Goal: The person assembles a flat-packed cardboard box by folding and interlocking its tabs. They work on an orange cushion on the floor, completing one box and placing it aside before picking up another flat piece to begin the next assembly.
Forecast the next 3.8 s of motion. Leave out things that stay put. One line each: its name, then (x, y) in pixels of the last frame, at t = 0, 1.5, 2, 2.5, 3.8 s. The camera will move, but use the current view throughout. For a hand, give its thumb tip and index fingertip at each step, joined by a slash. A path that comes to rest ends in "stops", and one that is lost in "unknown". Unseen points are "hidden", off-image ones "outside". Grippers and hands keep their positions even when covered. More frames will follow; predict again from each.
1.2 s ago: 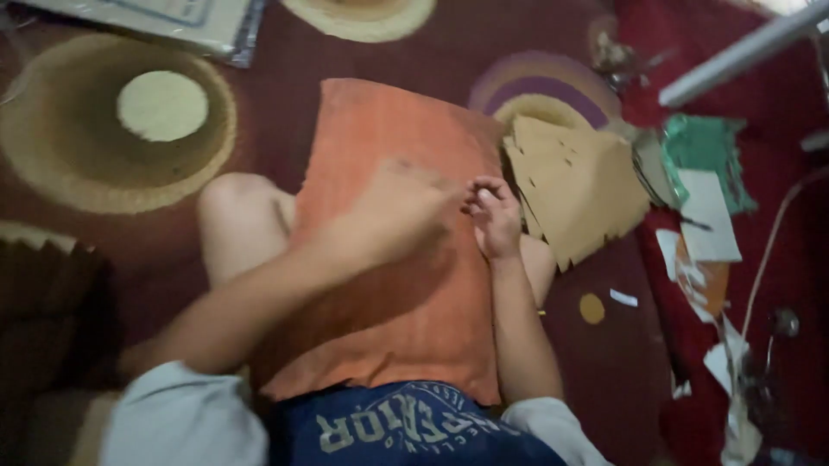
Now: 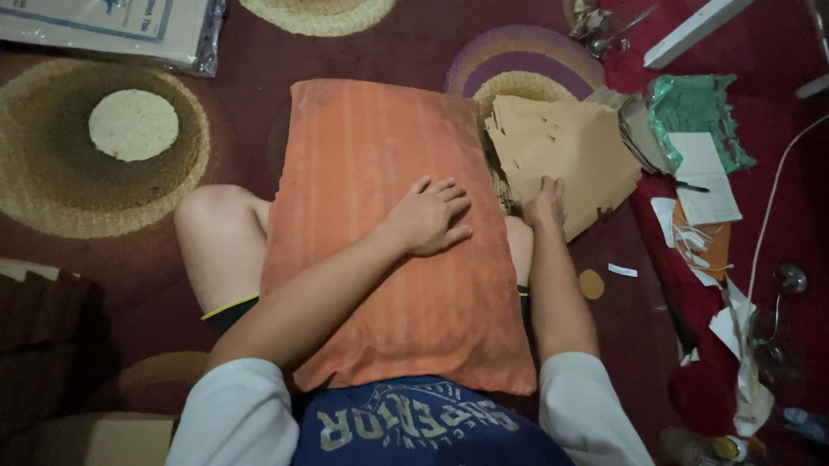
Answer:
flat brown cardboard box blank: (575, 162) (661, 140) (661, 151) (771, 120) (447, 96)
left hand: (473, 230)/(469, 203) (479, 221)/(471, 193) (471, 223)/(467, 196) (474, 223)/(471, 198) (332, 112)/(364, 100)
right hand: (514, 201)/(546, 178) (545, 178)/(543, 166) (546, 192)/(549, 186) (653, 173)/(654, 167) (442, 165)/(467, 125)

